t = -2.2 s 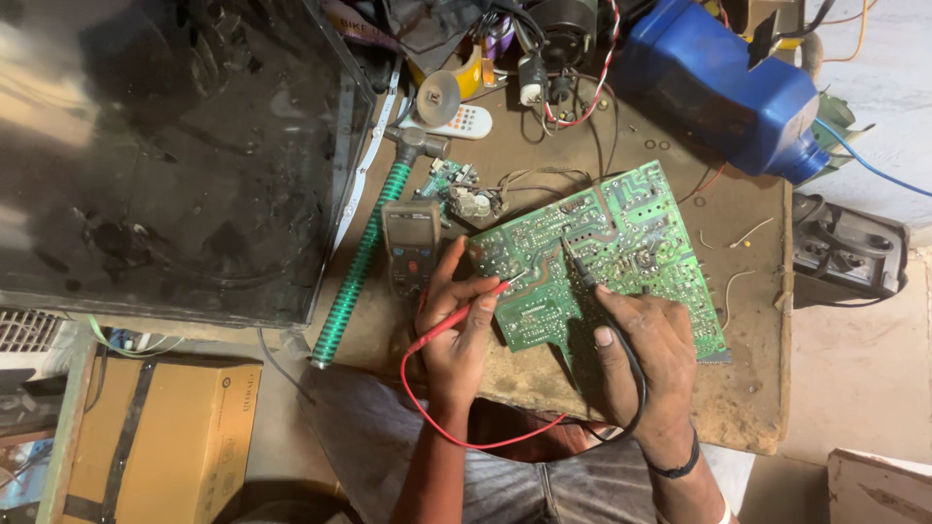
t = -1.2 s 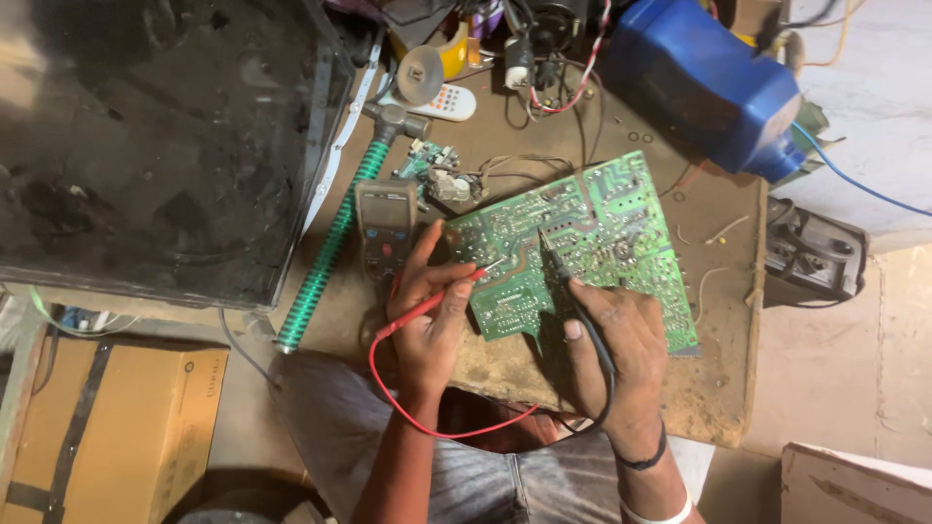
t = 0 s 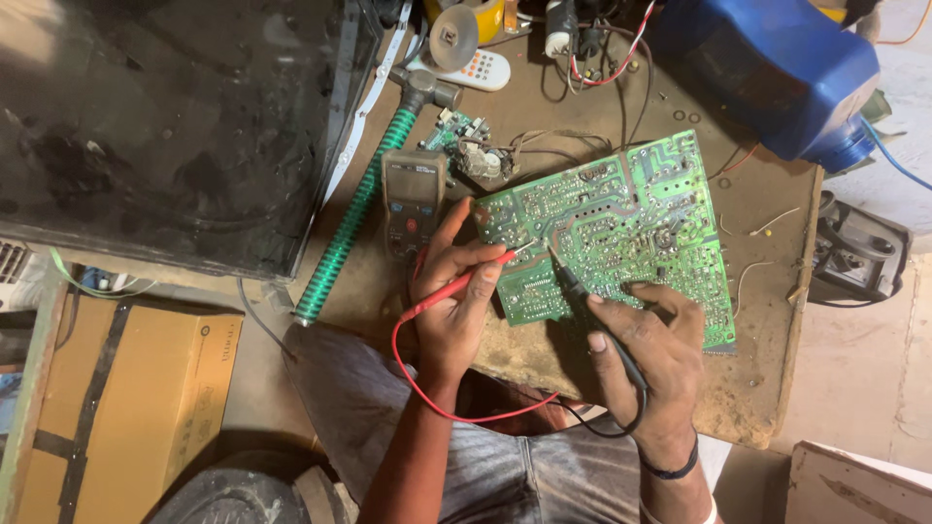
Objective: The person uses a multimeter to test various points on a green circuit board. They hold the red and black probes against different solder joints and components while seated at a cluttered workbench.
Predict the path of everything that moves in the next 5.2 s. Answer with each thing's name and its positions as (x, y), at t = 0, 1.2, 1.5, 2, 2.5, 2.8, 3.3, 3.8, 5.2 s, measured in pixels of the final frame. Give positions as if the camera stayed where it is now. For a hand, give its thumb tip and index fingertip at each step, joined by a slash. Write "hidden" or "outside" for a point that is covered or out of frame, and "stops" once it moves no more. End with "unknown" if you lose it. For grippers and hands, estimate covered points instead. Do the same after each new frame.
black multimeter probe: (590, 309) (593, 306) (595, 303) (598, 291) (612, 294) (608, 294) (607, 290) (665, 301) (725, 394)
right hand: (596, 331)/(597, 303) (598, 329)/(601, 296) (600, 330)/(602, 296) (599, 321)/(602, 285) (607, 318)/(615, 286) (603, 319)/(609, 287) (605, 320)/(605, 285) (701, 340)/(684, 301) (687, 385)/(701, 359)

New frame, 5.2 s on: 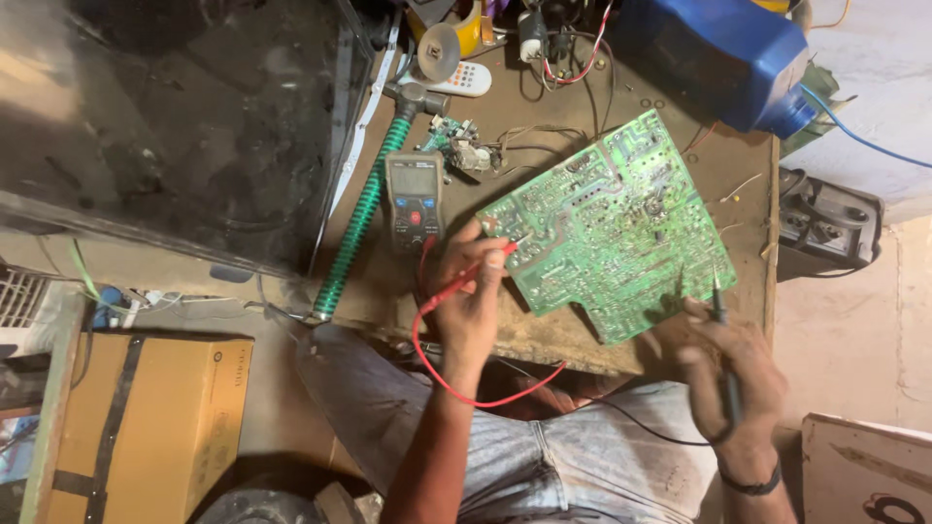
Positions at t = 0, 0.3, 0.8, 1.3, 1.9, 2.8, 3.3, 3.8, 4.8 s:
red multimeter probe: (472, 272) (470, 298) (475, 270) (588, 77) (561, 96) (575, 96) (581, 103) stops
black multimeter probe: (724, 342) (696, 305) (684, 286) (699, 289) (649, 272) (638, 268) (632, 265) (654, 270) (648, 268)
large green circuit board: (609, 230) (607, 236) (616, 220) (635, 226) stops
left hand: (495, 259)/(498, 247) (491, 282)/(497, 269) (515, 270)/(527, 247) (612, 57)/(614, 120) (591, 84)/(605, 111) (612, 92)/(636, 103) (617, 92)/(635, 105) (622, 84)/(638, 102) (625, 84)/(638, 103)
right hand: (688, 339)/(698, 314) (627, 344)/(668, 285) (633, 334)/(663, 271) (708, 277)/(676, 246) (627, 260)/(646, 244) (620, 263)/(636, 240) (612, 259)/(627, 237) (636, 259)/(648, 241) (629, 260)/(641, 242)

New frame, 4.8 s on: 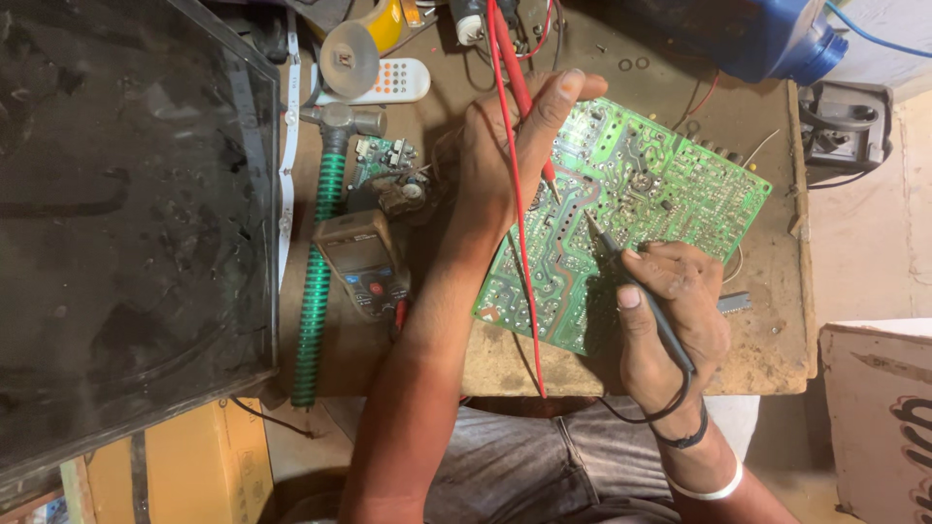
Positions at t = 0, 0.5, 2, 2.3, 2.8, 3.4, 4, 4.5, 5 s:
red multimeter probe: (524, 105) (522, 112) (522, 110) (520, 106) (521, 108) (515, 109) (496, 99) (504, 103) (508, 102)
black multimeter probe: (644, 294) (602, 317) (645, 280) (727, 177) (676, 119) (690, 118) (686, 143) stops
left hand: (571, 78)/(594, 88) (565, 83)/(587, 90) (566, 78)/(585, 92) (566, 78)/(582, 88) (561, 83)/(565, 91) (559, 75)/(583, 89) (517, 74)/(537, 150) (537, 73)/(568, 125) (536, 74)/(550, 144)
right hand: (618, 288)/(629, 260) (581, 311)/(592, 282) (619, 267)/(612, 254) (681, 166)/(624, 182) (634, 141)/(613, 161) (655, 128)/(624, 150) (651, 143)/(629, 159) stops

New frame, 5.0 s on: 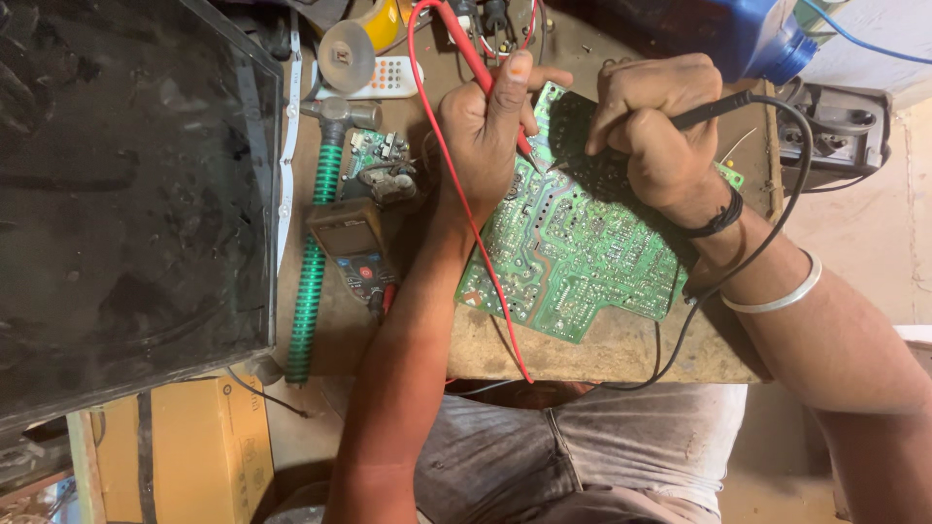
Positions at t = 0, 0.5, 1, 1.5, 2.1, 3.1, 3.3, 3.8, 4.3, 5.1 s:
black multimeter probe: (663, 125) (663, 126) (673, 119) (672, 123) (698, 97) (706, 103) (705, 103) (702, 102) (702, 101) (653, 137)
right hand: (626, 131)/(607, 142) (627, 134)/(609, 141) (639, 126)/(624, 143) (640, 132)/(623, 140) (741, 52)/(681, 108) (748, 52)/(681, 97) (750, 51)/(688, 89) (741, 56)/(670, 118) (738, 55)/(680, 108) (680, 104)/(611, 153)

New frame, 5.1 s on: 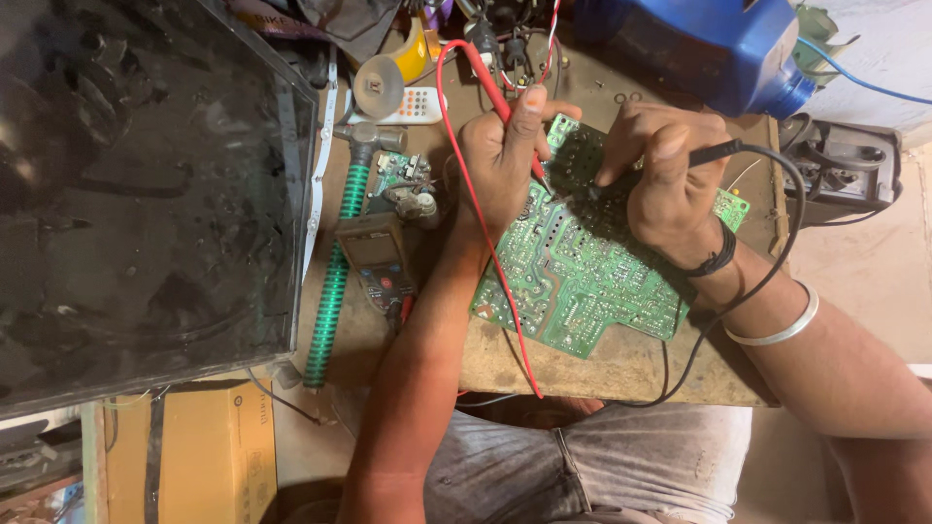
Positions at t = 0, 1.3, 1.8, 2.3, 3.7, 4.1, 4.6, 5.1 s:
red multimeter probe: (507, 116) (496, 115) (492, 120) (495, 116) (480, 117) (484, 114) (469, 118) (480, 119)
black multimeter probe: (658, 167) (620, 169) (588, 214) (610, 179) (654, 150) (666, 150) (653, 149) (691, 126)
left hand: (530, 95)/(544, 159) (506, 88)/(519, 174) (502, 86)/(517, 164) (503, 81)/(521, 163) (490, 84)/(511, 160) (487, 83)/(514, 154) (462, 101)/(511, 138) (472, 100)/(515, 113)
right hand: (682, 138)/(620, 181) (613, 139)/(573, 178) (559, 211)/(545, 208) (589, 151)/(558, 187) (652, 98)/(617, 156) (662, 98)/(624, 155) (651, 99)/(614, 153) (700, 66)/(653, 130)

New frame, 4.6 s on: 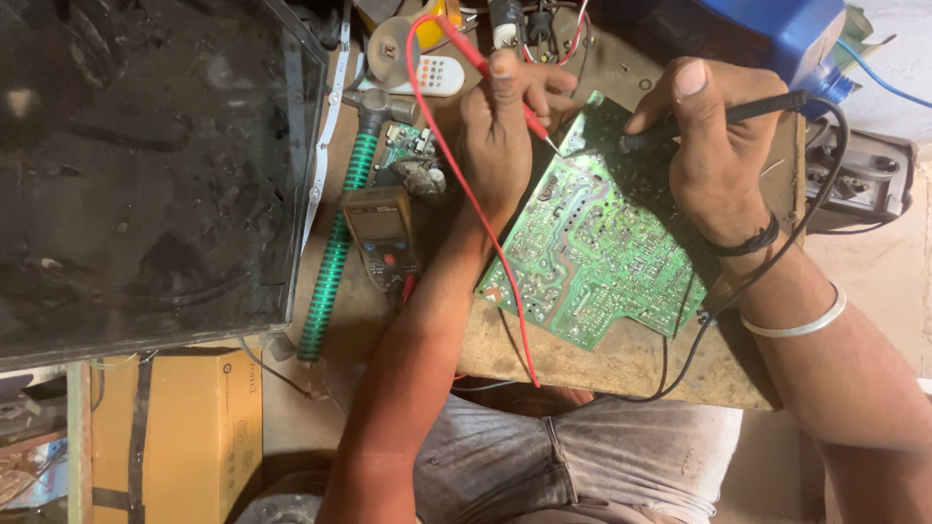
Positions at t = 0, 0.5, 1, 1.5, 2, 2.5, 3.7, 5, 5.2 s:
red multimeter probe: (498, 84) (510, 85) (523, 93) (520, 86) (520, 92) (529, 103) (527, 94) (533, 94) (541, 99)
black multimeter probe: (690, 127) (731, 105) (752, 104) (757, 106) (744, 106) (744, 107) (761, 94) (816, 26) (793, 22)
left hand: (494, 64)/(539, 110) (505, 63)/(546, 82) (510, 63)/(551, 86) (517, 62)/(550, 84) (526, 69)/(555, 96) (564, 82)/(563, 103) (534, 62)/(554, 99) (551, 64)/(559, 127) (566, 68)/(568, 118)
right hand: (698, 70)/(647, 131) (751, 39)/(689, 109) (777, 36)/(702, 114) (772, 44)/(700, 122) (773, 38)/(701, 120) (770, 39)/(699, 118) (814, 18)/(721, 80) outside outside/(757, 2)

